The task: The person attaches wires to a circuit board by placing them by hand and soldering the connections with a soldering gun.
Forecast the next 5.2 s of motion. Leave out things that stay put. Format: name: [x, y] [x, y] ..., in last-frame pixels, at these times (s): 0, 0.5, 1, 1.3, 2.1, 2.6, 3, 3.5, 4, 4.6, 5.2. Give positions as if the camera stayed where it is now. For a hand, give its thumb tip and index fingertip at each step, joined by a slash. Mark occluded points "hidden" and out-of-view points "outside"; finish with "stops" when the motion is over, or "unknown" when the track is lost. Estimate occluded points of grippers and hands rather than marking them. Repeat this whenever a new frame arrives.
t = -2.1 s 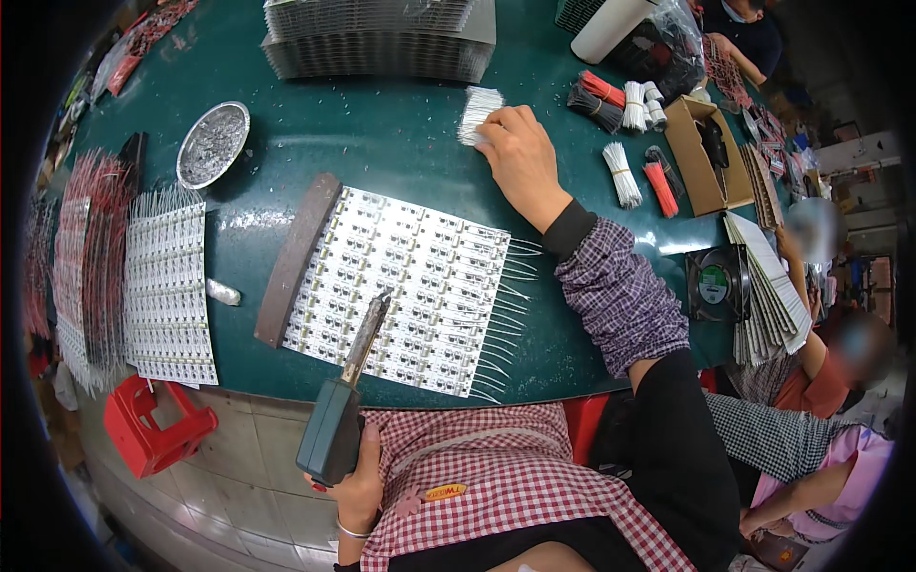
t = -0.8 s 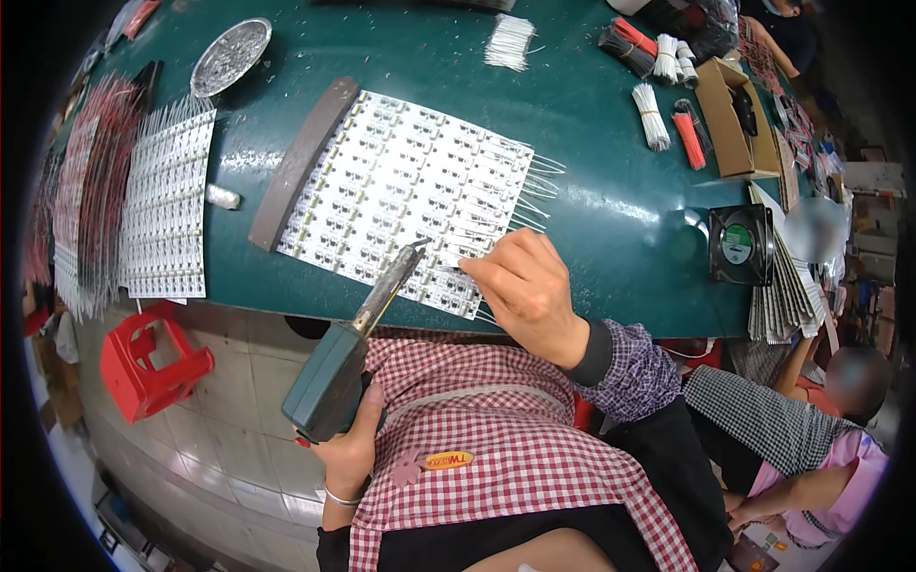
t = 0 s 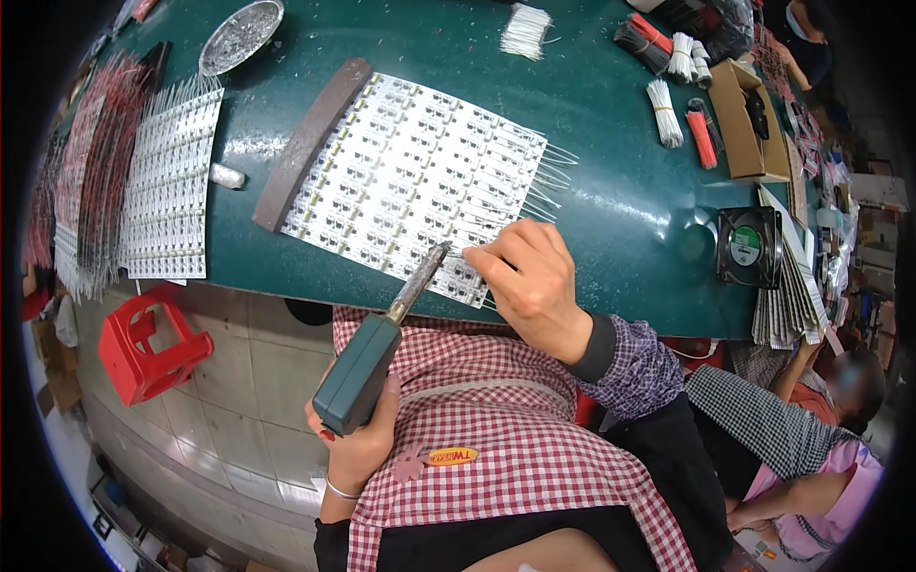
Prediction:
dark green soldering gun: [366, 353] [369, 354] [352, 363] [355, 363] [369, 362] [352, 371] [353, 373] [360, 371] [362, 371] [367, 369] [351, 377]
small bunch of white wires: [461, 253] [461, 254] [468, 257] [479, 267] [463, 257] [465, 259] [464, 277] [456, 270] [456, 268] [457, 268] [490, 279]
left hand: [392, 379]/[378, 367] [392, 381]/[380, 370] [384, 382]/[367, 370] [388, 394]/[361, 371] [387, 388]/[377, 379] [383, 392]/[365, 380] [383, 392]/[365, 381] [384, 397]/[370, 382] [384, 397]/[370, 382] [384, 395]/[374, 386] [383, 397]/[366, 389]
right hand: [489, 266]/[474, 254] [489, 272]/[477, 254] [497, 276]/[483, 260] [502, 283]/[492, 268] [481, 273]/[473, 260] [483, 272]/[475, 260] [487, 292]/[479, 277] [477, 280]/[466, 272] [477, 280]/[470, 271] [478, 283]/[470, 271] [515, 299]/[503, 281]

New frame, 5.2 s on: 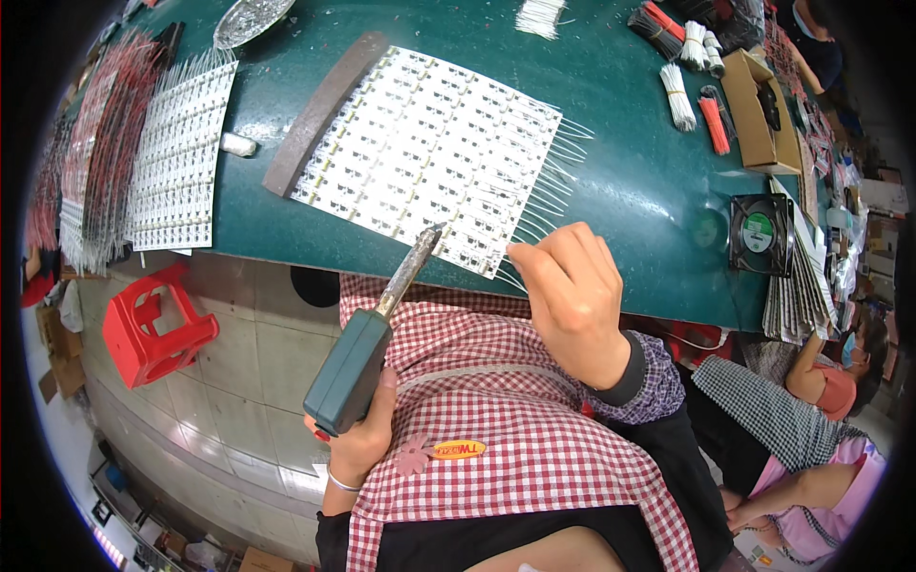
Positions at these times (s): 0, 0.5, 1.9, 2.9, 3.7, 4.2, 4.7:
small bunch of white wires: [505, 250] [465, 248] [466, 260] [462, 253] [486, 268] [458, 262] [459, 259]
right hand: [530, 272]/[519, 252] [492, 268]/[479, 251] [492, 277]/[478, 261] [486, 273]/[476, 257] [511, 286]/[500, 271] [483, 278]/[472, 264] [483, 278]/[473, 262]

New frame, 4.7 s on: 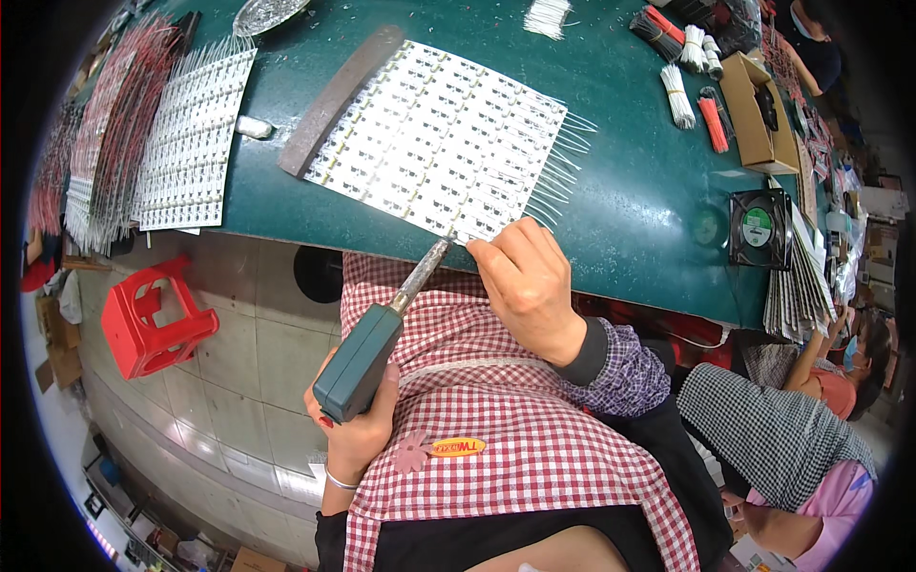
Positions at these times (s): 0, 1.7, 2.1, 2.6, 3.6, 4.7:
dark green soldering gun: [369, 342] [340, 335] stops
small bunch of white wires: [465, 243] [426, 224] [429, 223] [428, 219] [427, 218] [420, 220]
left hand: [389, 368]/[377, 358] [370, 361]/[352, 350] [361, 360]/[345, 347] [366, 363]/[342, 340] [363, 365]/[340, 344] [361, 357]/[346, 350]
right hand: [488, 263]/[478, 245] [446, 238]/[441, 230] [456, 241]/[444, 231] [446, 226]/[442, 219] [444, 222]/[443, 224] [433, 227]/[435, 219]

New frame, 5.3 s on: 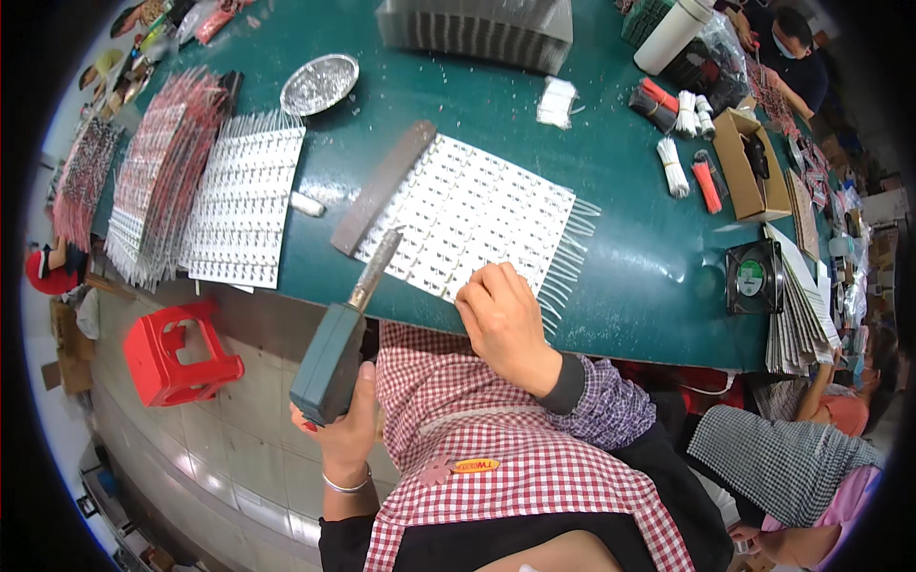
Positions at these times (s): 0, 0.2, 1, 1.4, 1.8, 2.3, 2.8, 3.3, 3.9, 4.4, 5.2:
dark green soldering gun: [336, 343] [240, 286] [307, 187] [354, 216] [360, 213] [365, 219] [410, 224] [425, 233] [438, 226] [416, 239] [435, 234]
small bunch of white wires: hidden hidden hidden hidden [549, 118] [539, 122] [531, 175] [517, 179] [517, 178] [528, 178] [511, 182]
left hand: [371, 368]/[345, 356] [277, 309]/[232, 300] [338, 219]/[321, 201] [383, 245]/[357, 225] [383, 250]/[357, 224] [389, 255]/[363, 229] [436, 261]/[408, 240] [450, 266]/[423, 251] [457, 256]/[440, 244] [435, 272]/[413, 244] [452, 263]/[435, 253]
right hand: [464, 303]/[467, 300] [482, 300]/[487, 298] [567, 151]/[567, 142] [558, 140]/[560, 137] [546, 136]/[548, 134] [541, 136]/[543, 134] [553, 190]/[540, 175] [538, 197]/[528, 181] [540, 197]/[529, 180] [551, 200]/[540, 181] [532, 202]/[522, 182]

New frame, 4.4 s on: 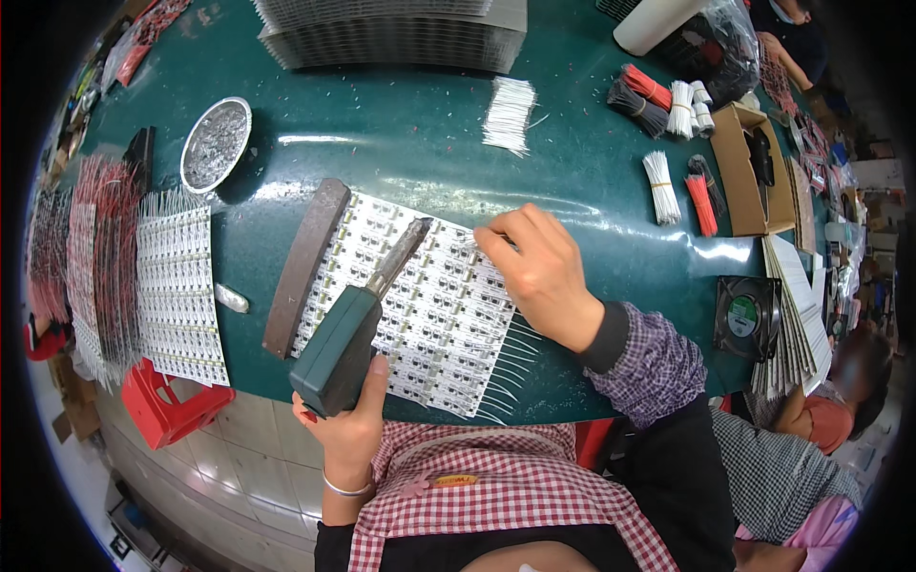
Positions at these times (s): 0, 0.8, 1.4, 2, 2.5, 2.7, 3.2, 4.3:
dark green soldering gun: [348, 327] [365, 326] [351, 335] [356, 338] [365, 336] [365, 336] [349, 344] [363, 343]
small bunch of white wires: [471, 232] [451, 237] [451, 236] [451, 248] [454, 245] [454, 245] [461, 246] [447, 253]
left hand: [374, 362]/[345, 335] [388, 358]/[368, 348] [379, 365]/[355, 351] [385, 376]/[355, 361] [388, 368]/[368, 362] [386, 367]/[367, 359] [375, 374]/[346, 355] [386, 376]/[366, 369]
right hand: [502, 256]/[486, 236] [479, 257]/[464, 237] [478, 258]/[465, 238] [479, 270]/[466, 251] [481, 269]/[471, 249] [481, 270]/[471, 250] [490, 275]/[480, 251] [477, 267]/[460, 253]

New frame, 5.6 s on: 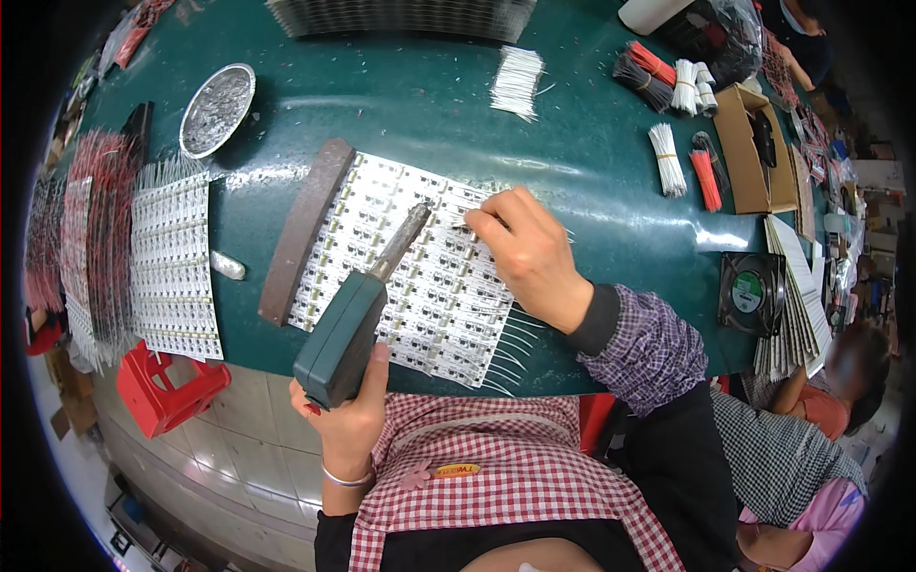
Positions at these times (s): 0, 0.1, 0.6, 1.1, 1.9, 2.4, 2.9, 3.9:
dark green soldering gun: [352, 315] [343, 320] [356, 319] [367, 317] [352, 329] [361, 324] [346, 331] [360, 332]
small bunch of white wires: [462, 219] [477, 219] [451, 224] [451, 225] [448, 232] stops
right hand: [494, 234]/[474, 218] [505, 237]/[486, 221] [485, 239]/[465, 226] [482, 240]/[463, 226] [478, 250]/[461, 232] [474, 248]/[459, 232] [477, 251]/[462, 234] [473, 254]/[457, 240]

